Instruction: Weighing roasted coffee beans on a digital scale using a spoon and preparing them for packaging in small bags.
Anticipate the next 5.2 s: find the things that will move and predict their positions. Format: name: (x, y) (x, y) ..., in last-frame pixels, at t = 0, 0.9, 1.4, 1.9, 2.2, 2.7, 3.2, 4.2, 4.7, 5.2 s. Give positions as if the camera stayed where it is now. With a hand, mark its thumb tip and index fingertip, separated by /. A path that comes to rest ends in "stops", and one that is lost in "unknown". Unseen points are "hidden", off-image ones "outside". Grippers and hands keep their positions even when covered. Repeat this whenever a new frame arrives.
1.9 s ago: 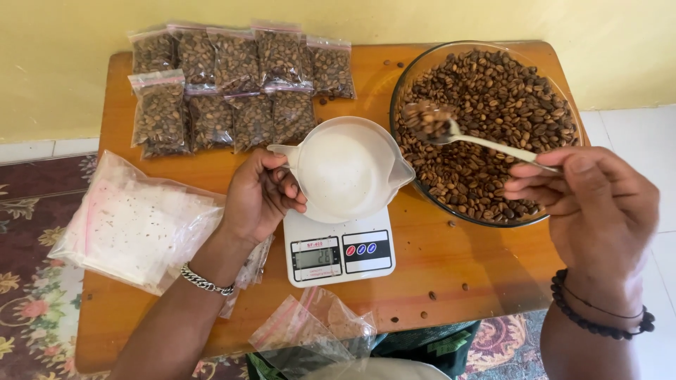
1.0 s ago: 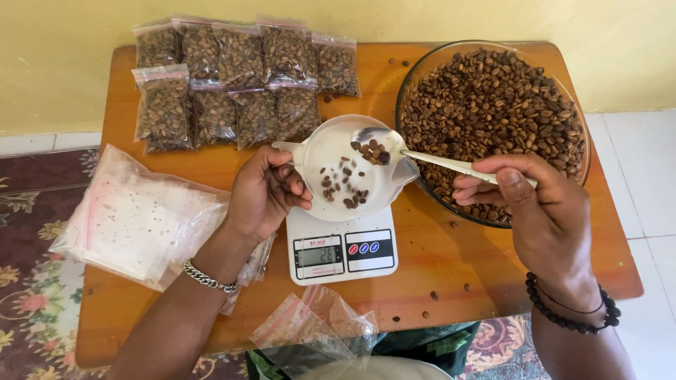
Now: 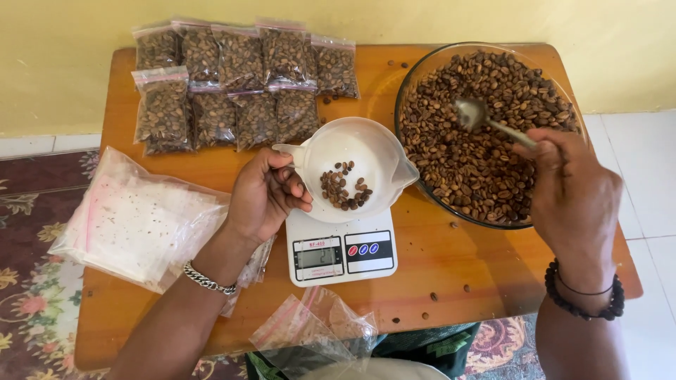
metal spoon: (503, 129) (509, 133) (468, 150) (444, 167) (458, 179) (482, 186) (464, 168) (488, 162) (441, 185) (425, 177)
right hand: (542, 141)/(537, 132) (584, 142)/(560, 152) (556, 167)/(528, 157) (517, 182)/(492, 171) (530, 206)/(511, 190) (537, 183)/(522, 183) (465, 183)/(466, 167) (518, 200)/(510, 196) (479, 224)/(471, 223) (461, 205)/(452, 201)

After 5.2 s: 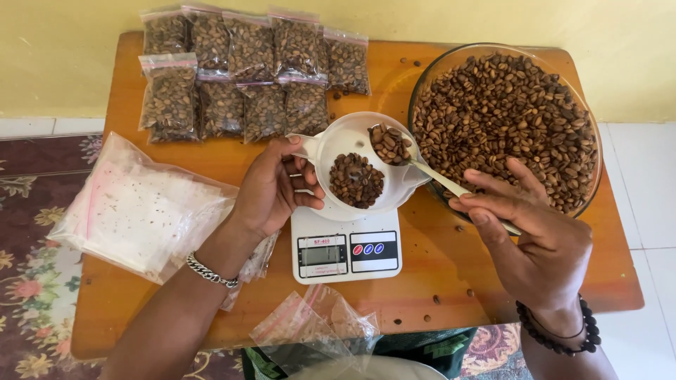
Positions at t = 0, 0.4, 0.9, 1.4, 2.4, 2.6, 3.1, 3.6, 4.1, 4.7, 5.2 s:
metal spoon: (440, 179) (431, 186) (510, 133) (527, 99) (521, 133) (525, 130) (533, 129) (503, 132) (467, 136) (469, 135) (561, 110)
left hand: (298, 142)/(302, 168) (288, 133)/(302, 167) (211, 117)/(254, 120) (285, 159)/(286, 116) (303, 165)/(301, 139) (303, 165)/(301, 138) (304, 164)/(302, 139) (305, 165)/(303, 140) (299, 166)/(293, 125) stops
right hand: (477, 211)/(467, 206) (461, 222)/(454, 216) (563, 165)/(566, 149) (565, 94)/(556, 98) (573, 116)/(528, 132) (581, 117)/(550, 127) (590, 115)/(567, 125) (566, 102)/(538, 121) (524, 108)/(499, 123) (525, 111)/(498, 125) (638, 94)/(593, 97)

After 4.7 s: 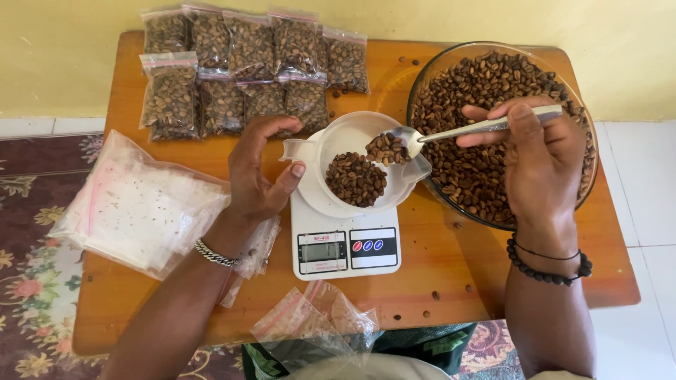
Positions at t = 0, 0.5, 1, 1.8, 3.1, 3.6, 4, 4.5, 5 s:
metal spoon: (465, 130) (554, 106) (515, 128) (530, 126) (476, 130) (465, 135) (547, 130) (524, 147) (526, 133)
right hand: (519, 106)/(493, 120) (629, 88)/(585, 92) (552, 109)/(515, 128) (583, 110)/(563, 122) (535, 99)/(504, 116) (524, 114)/(496, 124) (638, 109)/(591, 123) (559, 122)/(527, 146) (576, 115)/(543, 130)

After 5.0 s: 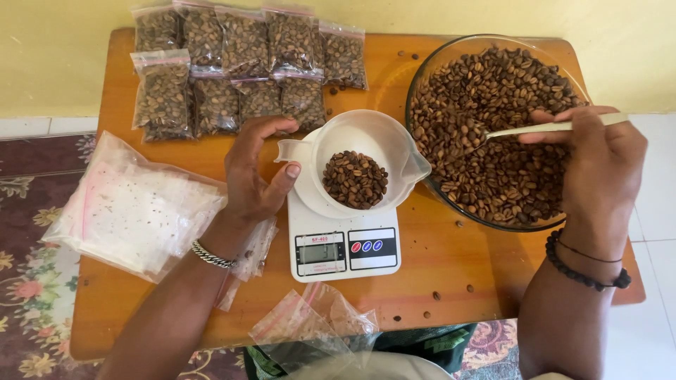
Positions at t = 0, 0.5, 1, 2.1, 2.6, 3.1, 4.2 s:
metal spoon: (530, 130) (544, 127) (523, 124) (466, 127) (452, 134) (542, 98) (551, 125)
right hand: (583, 111)/(548, 126) (601, 111)/(575, 125) (591, 94)/(560, 120) (523, 94)/(483, 115) (501, 113)/(475, 124) (591, 84)/(550, 101) (610, 111)/(583, 119)

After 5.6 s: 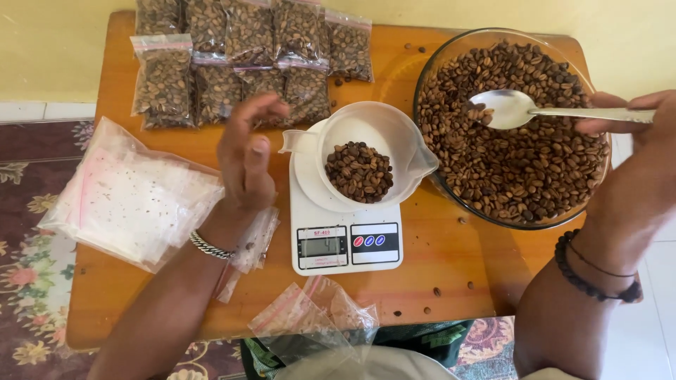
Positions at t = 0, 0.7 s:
metal spoon: (560, 112) (509, 129)
left hand: (260, 137)/(273, 99) (273, 236)/(272, 233)
right hand: (659, 105)/(626, 110) (531, 114)/(552, 101)

